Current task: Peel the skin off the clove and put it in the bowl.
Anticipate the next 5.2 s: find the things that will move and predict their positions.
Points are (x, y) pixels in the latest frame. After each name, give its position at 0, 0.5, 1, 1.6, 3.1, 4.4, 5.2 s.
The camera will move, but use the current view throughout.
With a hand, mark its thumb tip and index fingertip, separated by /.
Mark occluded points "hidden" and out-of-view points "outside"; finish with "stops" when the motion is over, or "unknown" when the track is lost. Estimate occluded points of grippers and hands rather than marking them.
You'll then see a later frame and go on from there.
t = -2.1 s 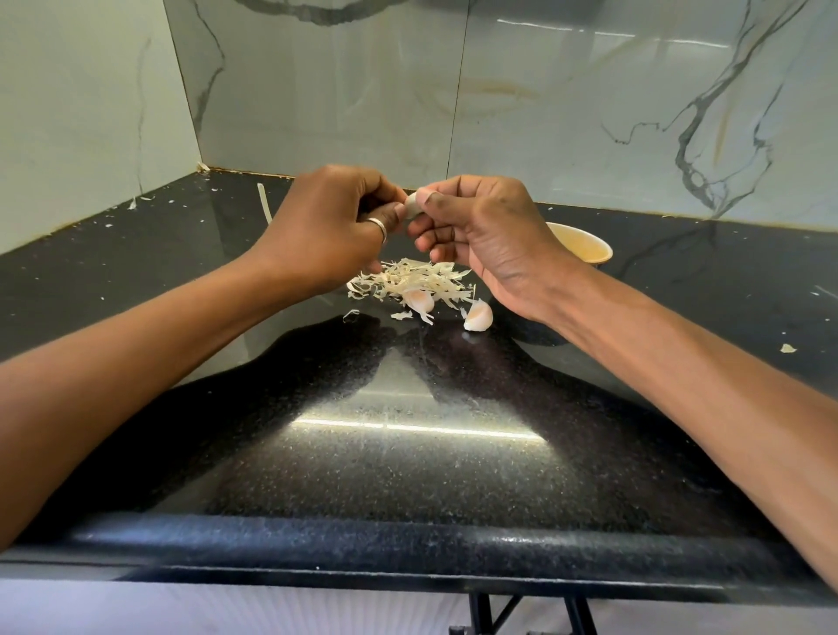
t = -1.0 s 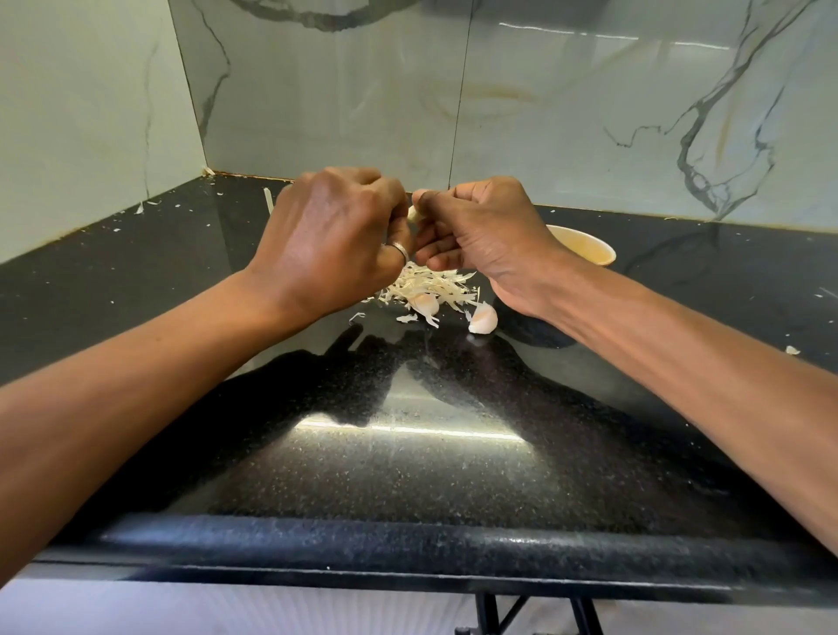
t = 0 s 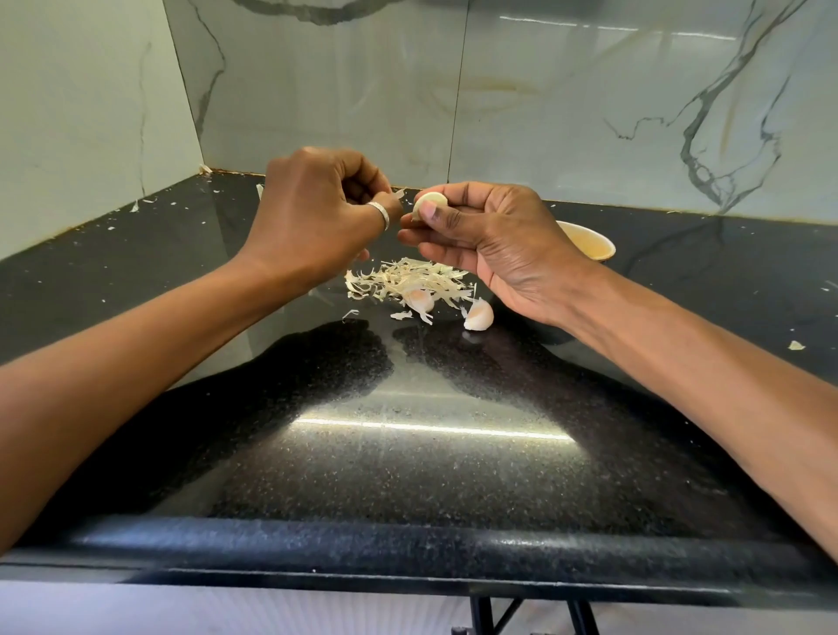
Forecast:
pale peeled garlic clove: (429, 203) (426, 204) (426, 207) (433, 202) (427, 219) (420, 218) (426, 224)
left hand: (390, 195)/(390, 199) (425, 211)/(420, 205) (411, 202)/(411, 208) (390, 205)/(390, 198) (391, 195)/(387, 192) (409, 207)/(415, 203) (411, 211)/(413, 223)
right hand: (425, 214)/(419, 204) (427, 210)/(415, 209) (423, 223)/(407, 209) (435, 214)/(416, 200) (434, 225)/(413, 221) (416, 235)/(408, 208) (416, 243)/(416, 218)

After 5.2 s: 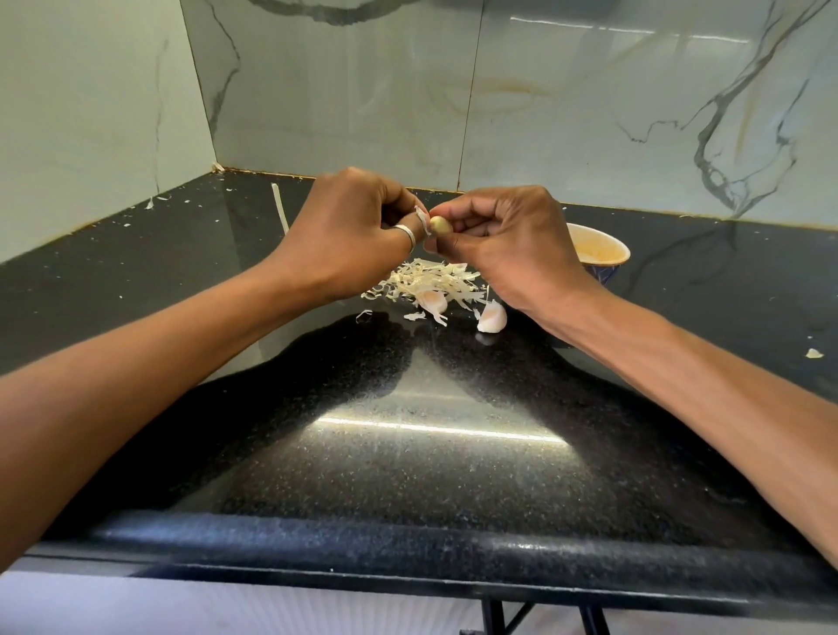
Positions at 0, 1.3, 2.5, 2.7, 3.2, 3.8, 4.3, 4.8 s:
pale peeled garlic clove: (440, 225) (441, 224) (444, 217) (437, 223) (436, 227) (445, 212) (459, 204) (557, 190)
left hand: (425, 212)/(427, 224) (439, 217)/(436, 213) (434, 212)/(432, 209) (438, 218)/(434, 222) (413, 202)/(412, 213) (415, 210)/(410, 225) (418, 221)/(417, 226) (394, 214)/(376, 220)
right hand: (430, 244)/(430, 219) (426, 241)/(428, 218) (435, 242)/(434, 211) (429, 248)/(426, 211) (434, 250)/(425, 208) (448, 234)/(438, 197) (459, 204)/(451, 193) (566, 188)/(550, 187)

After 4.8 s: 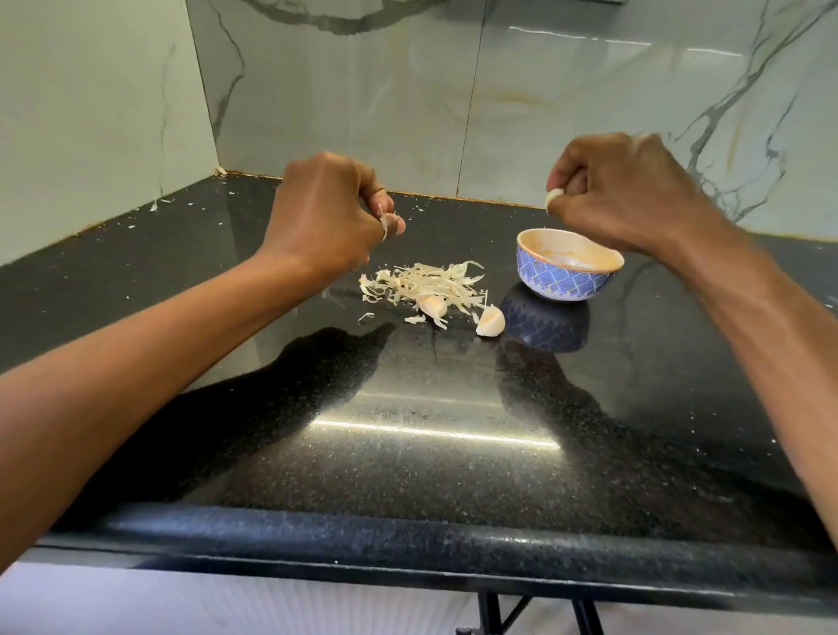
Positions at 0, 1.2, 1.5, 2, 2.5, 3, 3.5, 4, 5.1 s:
garlic clove with papery skin: (431, 305) (420, 304) (421, 299) (437, 239) (434, 242) (432, 249) (432, 252) (434, 248) (444, 233)
left hand: (397, 219)/(380, 225) (403, 214)/(401, 204) (399, 204)/(401, 189) (412, 222)/(424, 229) (418, 229)/(430, 242) (413, 237)/(427, 256) (410, 238)/(419, 261) (422, 233)/(431, 254) (399, 236)/(393, 259)
right hand: (563, 197)/(548, 196) (412, 307)/(428, 297) (419, 297)/(422, 300) (435, 240)/(436, 238) (431, 246)/(438, 245) (427, 259)/(436, 251) (429, 256)/(438, 253) (430, 251)/(438, 249) (452, 232)/(443, 225)

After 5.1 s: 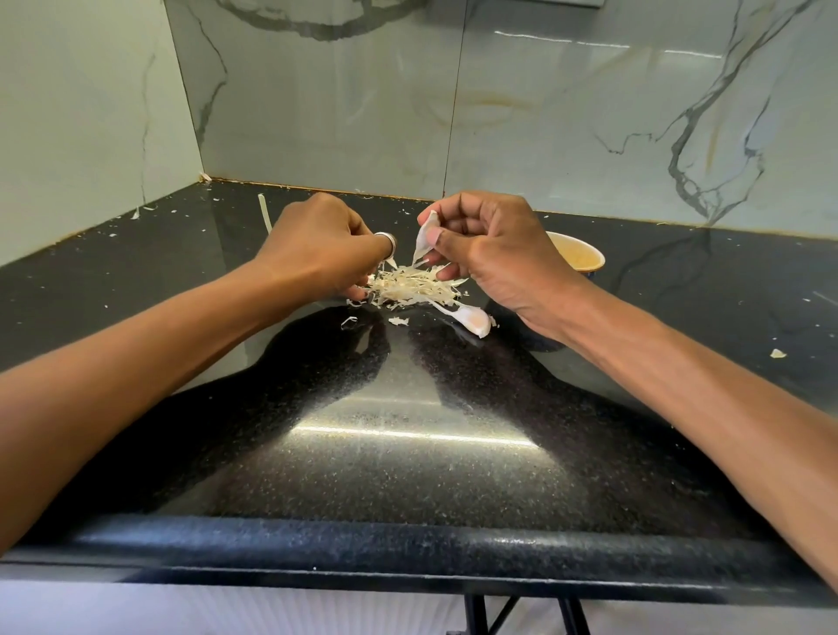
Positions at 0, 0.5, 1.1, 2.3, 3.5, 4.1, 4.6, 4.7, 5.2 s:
garlic clove with papery skin: (427, 236) (427, 236) (411, 241) (414, 259) (413, 237) (424, 226) (416, 220) (416, 221) (414, 228)
left hand: (382, 239)/(376, 262) (398, 233)/(383, 255) (404, 231)/(417, 243) (398, 238)/(403, 259) (382, 225)/(386, 260) (428, 236)/(419, 229) (433, 234)/(417, 215) (433, 236)/(417, 215) (427, 250)/(410, 226)
right hand: (434, 235)/(424, 228) (426, 228)/(419, 232) (416, 253)/(418, 247) (410, 261)/(413, 262) (413, 236)/(414, 235) (428, 237)/(415, 226) (418, 241)/(411, 223) (422, 244)/(412, 227) (428, 232)/(417, 227)

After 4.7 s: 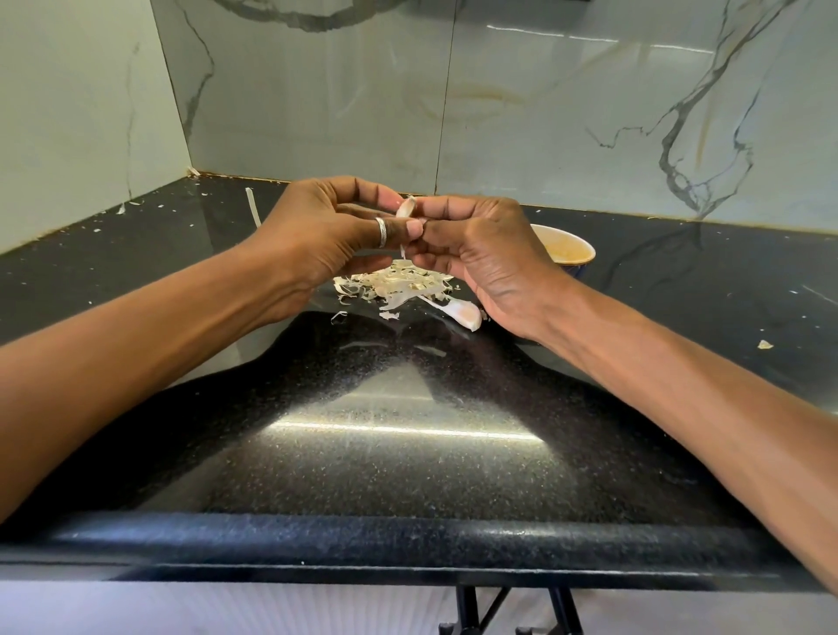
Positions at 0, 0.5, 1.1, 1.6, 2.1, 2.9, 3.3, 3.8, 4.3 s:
garlic clove with papery skin: (406, 213) (404, 221) (419, 222) (417, 233) (412, 240) (420, 213) (416, 213) (413, 207) (410, 223)
left hand: (422, 229)/(406, 207) (417, 244)/(400, 219) (403, 241)/(404, 216) (418, 227)/(413, 230) (403, 218)/(406, 231) (368, 219)/(374, 235) (402, 221)/(412, 224) (412, 220)/(407, 197) (415, 234)/(412, 224)
right hand: (412, 237)/(402, 220) (418, 225)/(407, 220) (413, 238)/(400, 216) (400, 250)/(428, 176) (400, 249)/(420, 179) (423, 223)/(427, 200) (421, 221)/(422, 198) (424, 215)/(412, 198) (421, 230)/(416, 230)

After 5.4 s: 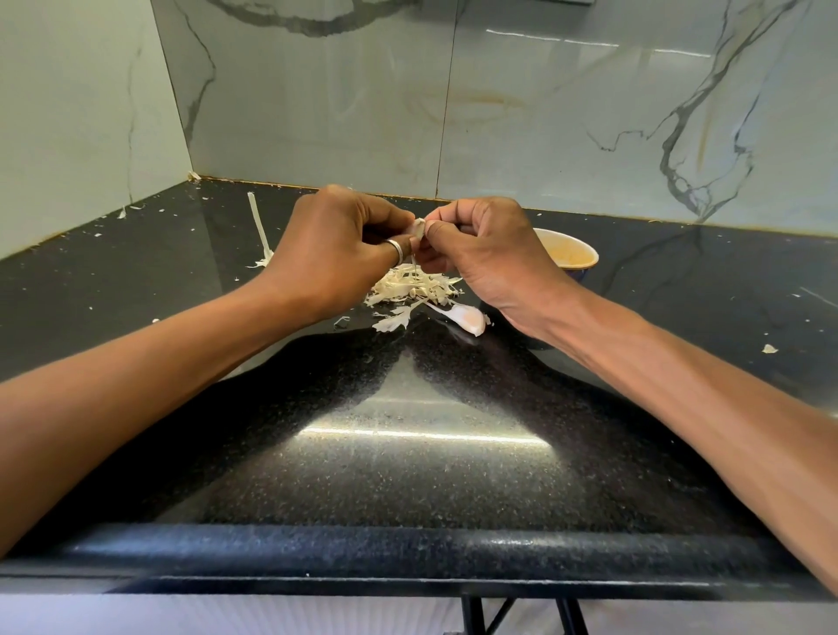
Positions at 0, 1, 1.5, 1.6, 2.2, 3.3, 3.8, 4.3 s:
garlic clove with papery skin: (418, 230) (415, 221) (416, 224) (417, 224) (404, 198) (388, 189) (406, 203) (410, 206)
left hand: (421, 233)/(421, 223) (419, 227)/(419, 211) (420, 226)/(422, 210) (419, 230)/(423, 212) (406, 202)/(409, 203) (389, 191)/(395, 186) (406, 208)/(412, 201) (405, 207)/(417, 205)

